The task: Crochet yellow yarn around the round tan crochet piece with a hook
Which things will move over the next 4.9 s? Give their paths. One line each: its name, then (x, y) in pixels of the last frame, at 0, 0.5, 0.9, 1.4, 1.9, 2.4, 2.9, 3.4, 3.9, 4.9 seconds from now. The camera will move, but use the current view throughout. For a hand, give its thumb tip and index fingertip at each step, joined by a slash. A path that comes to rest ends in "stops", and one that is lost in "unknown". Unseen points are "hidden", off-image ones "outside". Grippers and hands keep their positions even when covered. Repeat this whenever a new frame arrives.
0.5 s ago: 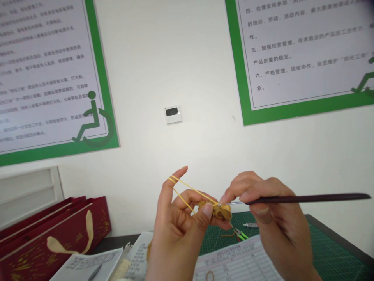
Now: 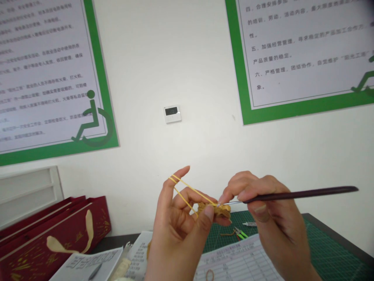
crochet hook with dark red handle: (283, 196) (294, 209) (293, 233) (292, 223) (293, 239) (285, 204) (259, 193) (263, 185) (295, 206) (277, 250)
left hand: (216, 201)/(187, 170) (215, 200)/(186, 170) (213, 198)/(187, 170) (216, 200)/(185, 170) (212, 194)/(185, 173) (212, 193)/(186, 173) (213, 197)/(185, 171) (213, 196)/(187, 173) (212, 196)/(187, 173) (217, 200)/(187, 173)
right hand: (251, 200)/(244, 203) (250, 211)/(239, 210) (246, 221)/(234, 224) (249, 218)/(241, 214) (242, 221)/(235, 218) (263, 201)/(247, 215) (235, 199)/(233, 199) (249, 193)/(242, 193) (245, 204)/(239, 205) (244, 222)/(238, 226)

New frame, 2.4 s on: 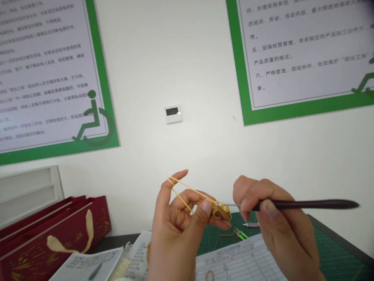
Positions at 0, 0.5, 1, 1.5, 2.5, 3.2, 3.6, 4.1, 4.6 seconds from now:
crochet hook with dark red handle: (283, 205) (258, 193) (262, 186) (294, 207) (276, 250) (283, 240) (284, 238) (280, 247) (266, 257)
left hand: (211, 193)/(186, 173) (212, 197)/(185, 171) (212, 197)/(186, 173) (211, 196)/(186, 173) (216, 200)/(187, 173) (213, 199)/(187, 181) (212, 202)/(193, 183) (198, 196)/(177, 170) (209, 198)/(177, 171)
right hand: (262, 201)/(246, 216) (234, 199)/(232, 199) (248, 193)/(241, 194) (243, 205)/(238, 206) (243, 222)/(237, 226) (234, 215)/(229, 213) (231, 211)/(225, 211) (232, 212)/(226, 217) (227, 214)/(223, 219)

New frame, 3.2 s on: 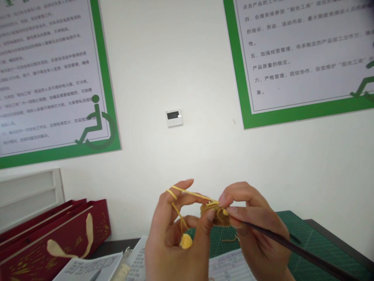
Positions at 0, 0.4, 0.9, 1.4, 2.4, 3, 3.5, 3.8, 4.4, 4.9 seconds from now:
crochet hook with dark red handle: (283, 243) (285, 242) (281, 250) (267, 260) (254, 249) (254, 250) (248, 191) (240, 193) (245, 202) (245, 215)
round tan crochet piece: (217, 215) (220, 216) (217, 219) (218, 219) (214, 234) (215, 229) (211, 233) (210, 233) (211, 241) (207, 245)
yellow yarn: (192, 194) (195, 195) (192, 188) (192, 193) (196, 193) (188, 193) (189, 192) (193, 194) (183, 197) (180, 198)
left hand: (214, 202)/(190, 185) (214, 206)/(195, 187) (200, 199)/(180, 174) (210, 201)/(179, 174) (219, 221)/(183, 167) (223, 212)/(165, 169) (215, 213)/(176, 166) (216, 212)/(179, 168) (212, 216)/(158, 165) (207, 219)/(156, 166)
right hand: (235, 219)/(231, 216) (233, 214)/(226, 214) (233, 215)/(228, 220) (229, 218)/(225, 222) (235, 230)/(228, 236) (243, 226)/(234, 233) (245, 190)/(237, 205) (232, 193)/(231, 209) (236, 206)/(230, 213) (234, 221)/(231, 221)

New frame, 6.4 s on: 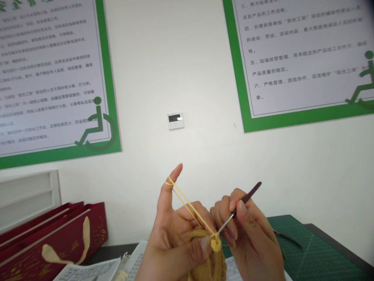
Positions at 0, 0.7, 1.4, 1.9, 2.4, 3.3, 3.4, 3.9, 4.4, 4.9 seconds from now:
crochet hook with dark red handle: (241, 205) (230, 204) (248, 207) (252, 219) (254, 211) (258, 209) stops
round tan crochet piece: (208, 258) (211, 247) (220, 233) hidden hidden (223, 231) stops
yellow yarn: (190, 204) (188, 203) (194, 195) hidden hidden (196, 195) stops
left hand: (214, 241)/(177, 167) (216, 224)/(163, 168) (221, 223)/(182, 171) unknown
right hand: (241, 199)/(234, 216) (221, 197)/(228, 220) (227, 202)/(234, 208) (220, 216)/(234, 219) (226, 210)/(231, 210) (228, 219)/(239, 208) (228, 219)/(239, 209) (230, 219)/(239, 209) (231, 220)/(239, 210) (234, 219)/(241, 208)

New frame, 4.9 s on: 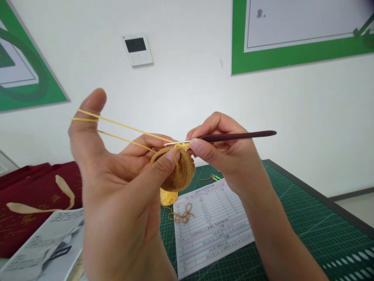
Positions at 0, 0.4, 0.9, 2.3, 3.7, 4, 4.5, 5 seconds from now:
yellow yarn: (129, 127) (129, 127) (130, 128) (129, 128) (129, 129) (131, 129) (138, 128) (139, 128)
left hand: (178, 158)/(104, 94) (178, 155)/(103, 93) (178, 158)/(104, 93) (178, 157)/(105, 94) (178, 156)/(105, 95) (183, 158)/(108, 92) (188, 159)/(121, 90) (185, 160)/(118, 92)

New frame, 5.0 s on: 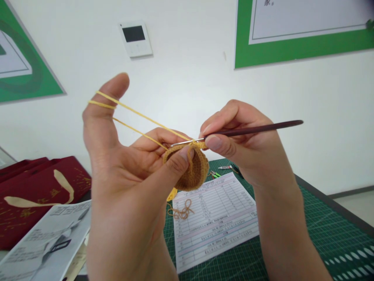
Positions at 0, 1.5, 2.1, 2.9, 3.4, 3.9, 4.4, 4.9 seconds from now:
crochet hook with dark red handle: (240, 132) (236, 123) (249, 115) hidden (249, 116) (292, 104) (233, 143) (242, 107)
round tan crochet piece: (188, 167) (183, 151) (184, 169) (191, 188) (188, 180) (184, 192) (190, 185) (178, 185)
yellow yarn: (147, 119) (133, 113) (127, 110) (155, 129) (147, 120) (171, 125) (169, 115) (160, 121)
left hand: (195, 156)/(123, 77) (193, 138)/(115, 78) (158, 124)/(111, 81) (193, 150)/(145, 98) (191, 141)/(129, 89) unknown
right hand: (205, 146)/(213, 136) (194, 132)/(200, 130) (199, 128)/(202, 121) unknown

